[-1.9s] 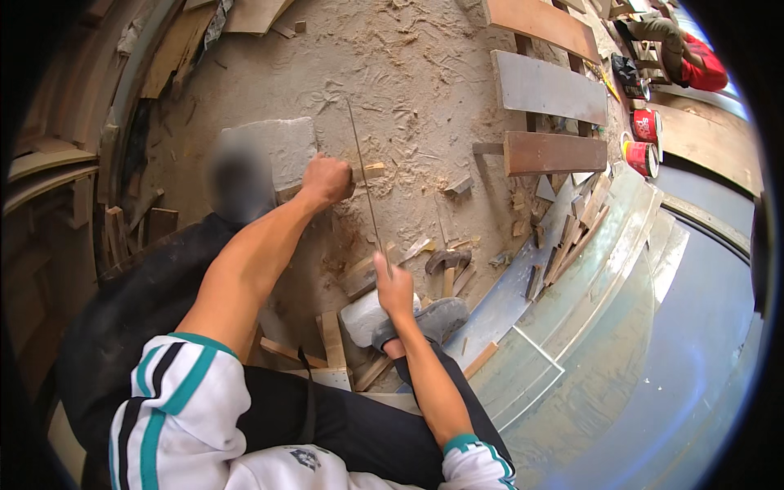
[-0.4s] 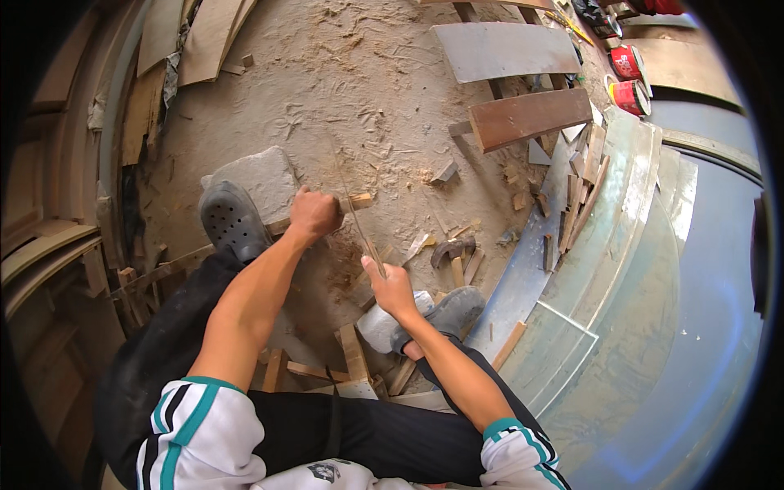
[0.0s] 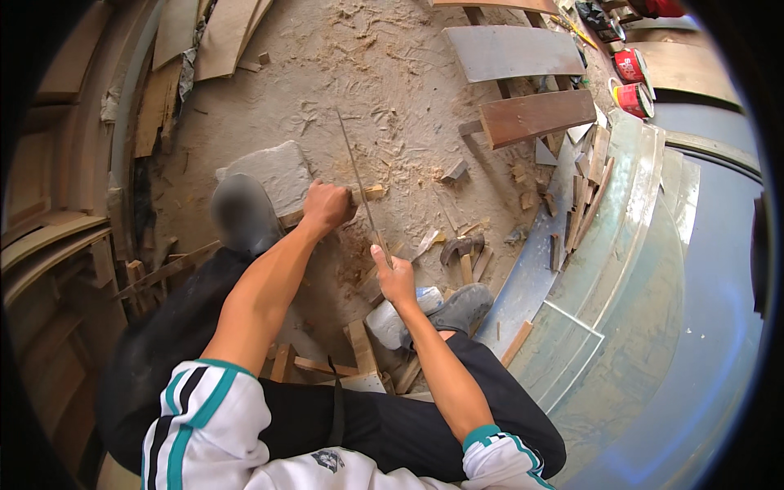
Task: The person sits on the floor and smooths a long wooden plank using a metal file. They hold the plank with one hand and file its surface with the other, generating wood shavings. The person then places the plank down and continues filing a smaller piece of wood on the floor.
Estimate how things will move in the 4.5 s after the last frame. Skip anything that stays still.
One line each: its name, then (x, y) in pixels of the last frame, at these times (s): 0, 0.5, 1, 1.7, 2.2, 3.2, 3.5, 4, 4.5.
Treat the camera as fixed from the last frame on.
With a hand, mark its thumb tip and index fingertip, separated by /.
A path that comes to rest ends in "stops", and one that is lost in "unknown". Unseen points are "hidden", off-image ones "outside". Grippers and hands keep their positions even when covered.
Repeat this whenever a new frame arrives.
hand saw with wooden handle: (365, 202) (359, 190) (363, 197) (372, 228) (364, 188) (377, 240) (369, 224) (375, 233) (365, 185)
left hand: (351, 203)/(340, 205) (340, 186)/(339, 184) (345, 191)/(336, 192) (342, 195)/(338, 197) stops
right hand: (374, 248)/(381, 276) (368, 229)/(376, 257) (371, 240)/(378, 272) (383, 273)/(394, 303) (379, 248)/(387, 280) (383, 278)/(395, 309) (379, 264)/(388, 296) (386, 273)/(393, 304) (378, 246)/(382, 263)

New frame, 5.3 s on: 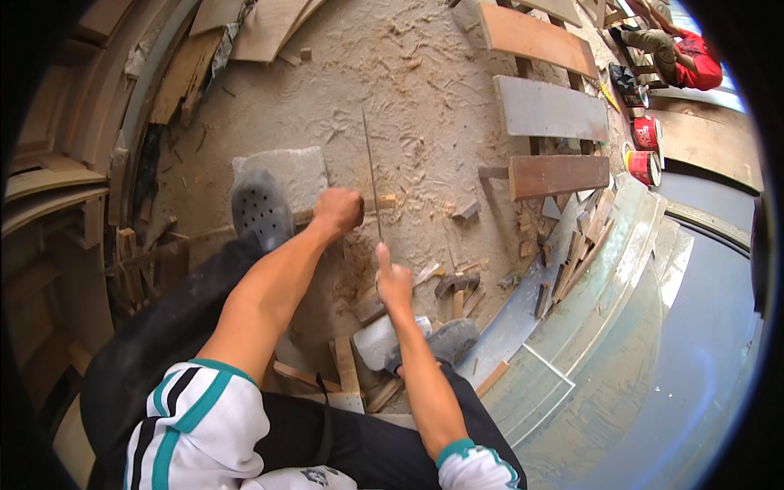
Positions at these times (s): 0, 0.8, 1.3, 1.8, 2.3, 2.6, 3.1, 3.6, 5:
hand saw with wooden handle: (376, 206) (379, 224) (383, 272) (379, 214) (378, 241) (381, 264) (451, 259) (389, 256) (394, 240)
left hand: (354, 214)/(349, 214) (355, 212)/(351, 212) (353, 218)/(349, 218) (354, 216)/(350, 215) (354, 213)/(348, 212) (355, 212)/(347, 209) (379, 207)/(356, 205) (363, 218)/(352, 207) (364, 216)/(351, 208)
right hand: (384, 262)/(385, 295) (385, 272)/(385, 306) (385, 305)/(388, 331) (384, 266)/(388, 296) (385, 291)/(387, 320) (390, 304)/(388, 335) (447, 303)/(428, 334) (394, 287)/(387, 317) (400, 284)/(392, 315)

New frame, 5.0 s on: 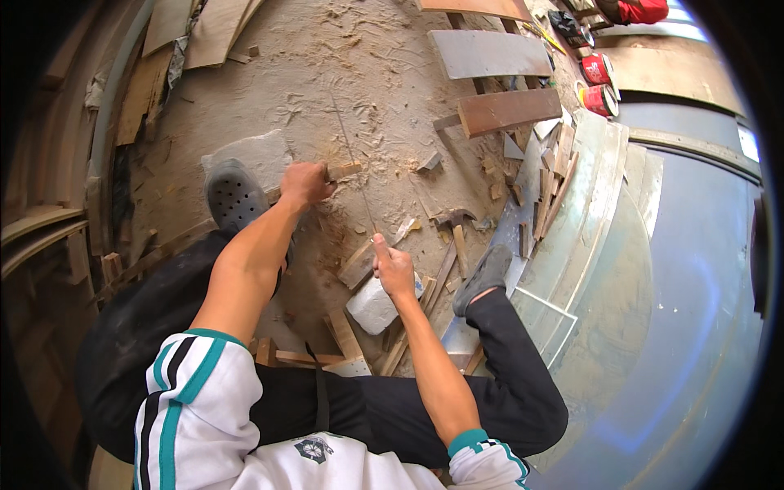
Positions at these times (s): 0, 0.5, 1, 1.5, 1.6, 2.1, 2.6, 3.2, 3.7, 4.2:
hand saw with wooden handle: (364, 196) (361, 199) (350, 216) (359, 237) (357, 229) (349, 202) (358, 224) (366, 243) (361, 218) (367, 248)
left hand: (333, 184)/(319, 180) (330, 186)/(318, 182) (328, 187)/(313, 183) (320, 184)/(304, 180) (319, 183)/(303, 178) (320, 191)/(306, 187) (322, 189)/(313, 192) stops
right hand: (378, 236)/(377, 270) (373, 236)/(373, 268) (363, 243)/(366, 275) (376, 280)/(375, 307) (370, 273)/(372, 302) (355, 234)/(355, 267) (364, 277)/(371, 286) (384, 290)/(384, 304) (375, 268)/(375, 283) (384, 292)/(384, 307)

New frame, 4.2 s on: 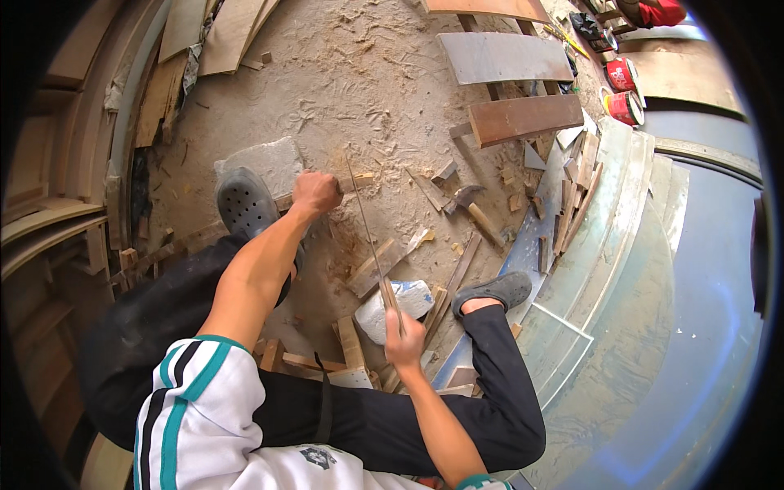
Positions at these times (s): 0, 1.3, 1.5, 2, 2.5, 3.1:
hand saw with wooden handle: (375, 257) (373, 240) (379, 254) (373, 226) (379, 229) (387, 281)
right hand: (389, 303)/(389, 318) (387, 291)/(387, 306) (393, 303)/(392, 318) (384, 261)/(386, 283) (391, 273)/(394, 291) (397, 314)/(394, 320)

